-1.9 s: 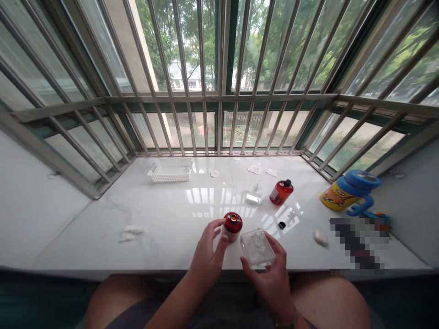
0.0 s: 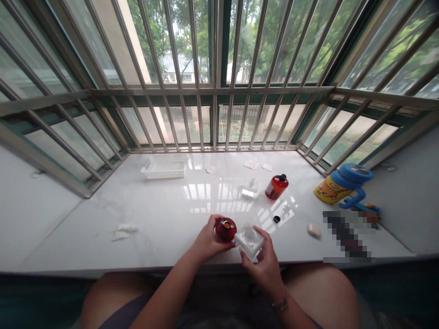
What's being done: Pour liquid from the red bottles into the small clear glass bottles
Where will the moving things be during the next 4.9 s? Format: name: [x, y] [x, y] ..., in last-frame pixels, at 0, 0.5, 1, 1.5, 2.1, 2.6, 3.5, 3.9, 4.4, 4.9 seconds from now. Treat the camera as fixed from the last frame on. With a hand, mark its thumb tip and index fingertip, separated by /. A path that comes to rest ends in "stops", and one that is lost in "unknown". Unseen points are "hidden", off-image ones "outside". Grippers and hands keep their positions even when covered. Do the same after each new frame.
red plastic bottle: [224, 230] [215, 235] [210, 241] [212, 244] [213, 243] stops
square clear glass bottle: [249, 241] [237, 244] [236, 245] [239, 244] [241, 241] stops
left hand: [236, 247]/[225, 221] [228, 259]/[216, 222] [217, 262]/[215, 228] [218, 263]/[219, 228] [220, 260]/[218, 228] stops
right hand: [242, 250]/[254, 229] [234, 254]/[243, 229] [234, 259]/[237, 231] [239, 257]/[236, 228] [239, 255]/[236, 225] [243, 253]/[236, 223] [242, 252]/[233, 222] stops

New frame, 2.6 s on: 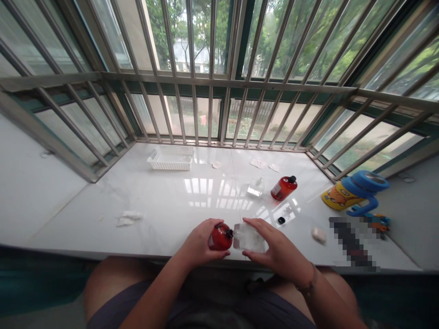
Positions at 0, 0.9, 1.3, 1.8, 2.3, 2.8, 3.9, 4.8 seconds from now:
right hand: [248, 250]/[243, 220] [247, 249]/[240, 219] [247, 248]/[239, 219] [246, 247]/[238, 219] [247, 246]/[237, 220] [247, 246]/[237, 219] [251, 241]/[236, 220] [254, 237]/[235, 219]

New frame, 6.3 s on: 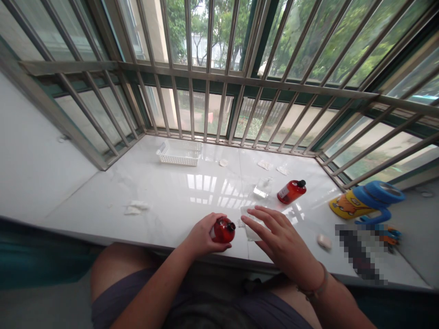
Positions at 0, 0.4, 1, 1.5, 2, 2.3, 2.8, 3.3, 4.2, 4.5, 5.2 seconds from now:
square clear glass bottle: [254, 229] [253, 227] [251, 225] [250, 223] [249, 222] [248, 221] [246, 220] [244, 218] [241, 217] [240, 216] [238, 214]
right hand: [262, 231]/[242, 219] [260, 230]/[241, 219] [259, 229]/[238, 221] [255, 230]/[236, 221] [256, 229]/[235, 222] [255, 227]/[234, 222] [255, 226]/[233, 221] [252, 227]/[231, 222] [248, 227]/[228, 223] [248, 226]/[228, 223] [243, 229]/[225, 226]

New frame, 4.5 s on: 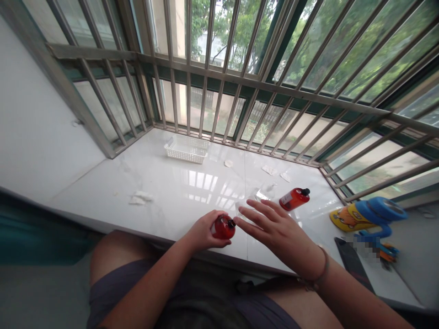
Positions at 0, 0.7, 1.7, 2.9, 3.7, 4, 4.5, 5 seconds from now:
red plastic bottle: [224, 228] [223, 227] [223, 228] [216, 211] [220, 210] [221, 211] [224, 213] [221, 210]
square clear glass bottle: [248, 216] [245, 214] [242, 213] [265, 226] stops
small black bottle cap: hidden hidden hidden [293, 227] [262, 207] [227, 204] stops
left hand: [229, 245]/[228, 215] [230, 245]/[228, 216] [229, 245]/[228, 216] [226, 224]/[218, 194] [230, 213]/[224, 198] [225, 211]/[221, 197] [228, 211]/[223, 198] [230, 213]/[223, 197]
right hand: [254, 226]/[235, 222] [249, 228]/[232, 224] [248, 227]/[230, 223] [269, 230]/[276, 216] [257, 210]/[252, 200] [222, 209]/[222, 208] [224, 211]/[222, 205] [231, 210]/[232, 210]

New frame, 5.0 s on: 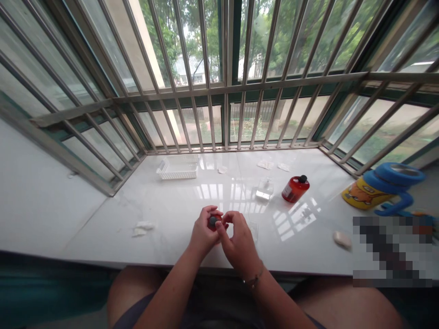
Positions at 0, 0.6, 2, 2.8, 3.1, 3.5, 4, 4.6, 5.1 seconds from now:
red plastic bottle: [215, 224] [218, 226] [303, 213] [307, 213] stops
square clear glass bottle: [251, 234] [251, 234] [251, 234] [243, 237] [239, 241] [232, 241] stops
small black bottle cap: [213, 221] [213, 222] [318, 201] stops
white pump dispenser top: [145, 225] [145, 225] [149, 225] [217, 218] [231, 228] [232, 236] stops
left hand: [225, 224]/[216, 209] [226, 227]/[216, 210] [145, 229]/[153, 219] [218, 222]/[209, 208] [233, 233]/[225, 216] [240, 256]/[230, 222] stops
right hand: [220, 223]/[222, 222] [217, 228]/[216, 221] [304, 201]/[315, 202] [240, 244]/[246, 220] [234, 251]/[239, 224] [234, 252]/[236, 223] [251, 260]/[245, 225] [250, 255]/[249, 230] [247, 255]/[247, 238]

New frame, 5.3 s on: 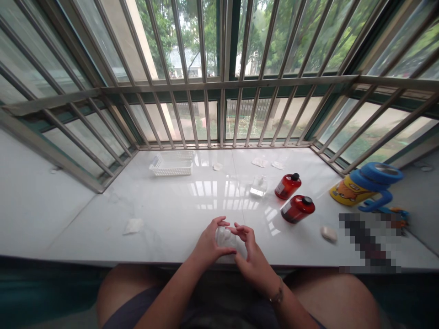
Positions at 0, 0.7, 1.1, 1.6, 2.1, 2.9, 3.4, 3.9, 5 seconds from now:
square clear glass bottle: [226, 239] [241, 231] [267, 215] [265, 225] [266, 217] [266, 217] [266, 217] [266, 217] [277, 227]
white pump dispenser top: [227, 234] [242, 223] [270, 204] [270, 207] [269, 210] [269, 210] [269, 210] [269, 210] [280, 219]
small white tissue: [133, 226] [133, 226] [133, 226] [133, 225] [151, 225] [133, 231] [190, 240] [253, 250] [247, 231]
left hand: [235, 253]/[225, 218] [235, 257]/[223, 219] [187, 228]/[180, 215] [139, 229]/[136, 231] [156, 222]/[158, 223] [144, 223]/[143, 226] [188, 226]/[190, 228] [248, 259]/[251, 257] [243, 237]/[246, 238]
right hand: [238, 253]/[237, 231] [244, 228]/[247, 215] [265, 210]/[273, 195] [260, 221]/[258, 213] [269, 244]/[266, 239] [261, 244]/[258, 238] [261, 244]/[258, 239] [262, 244]/[259, 239] [276, 236]/[279, 222]

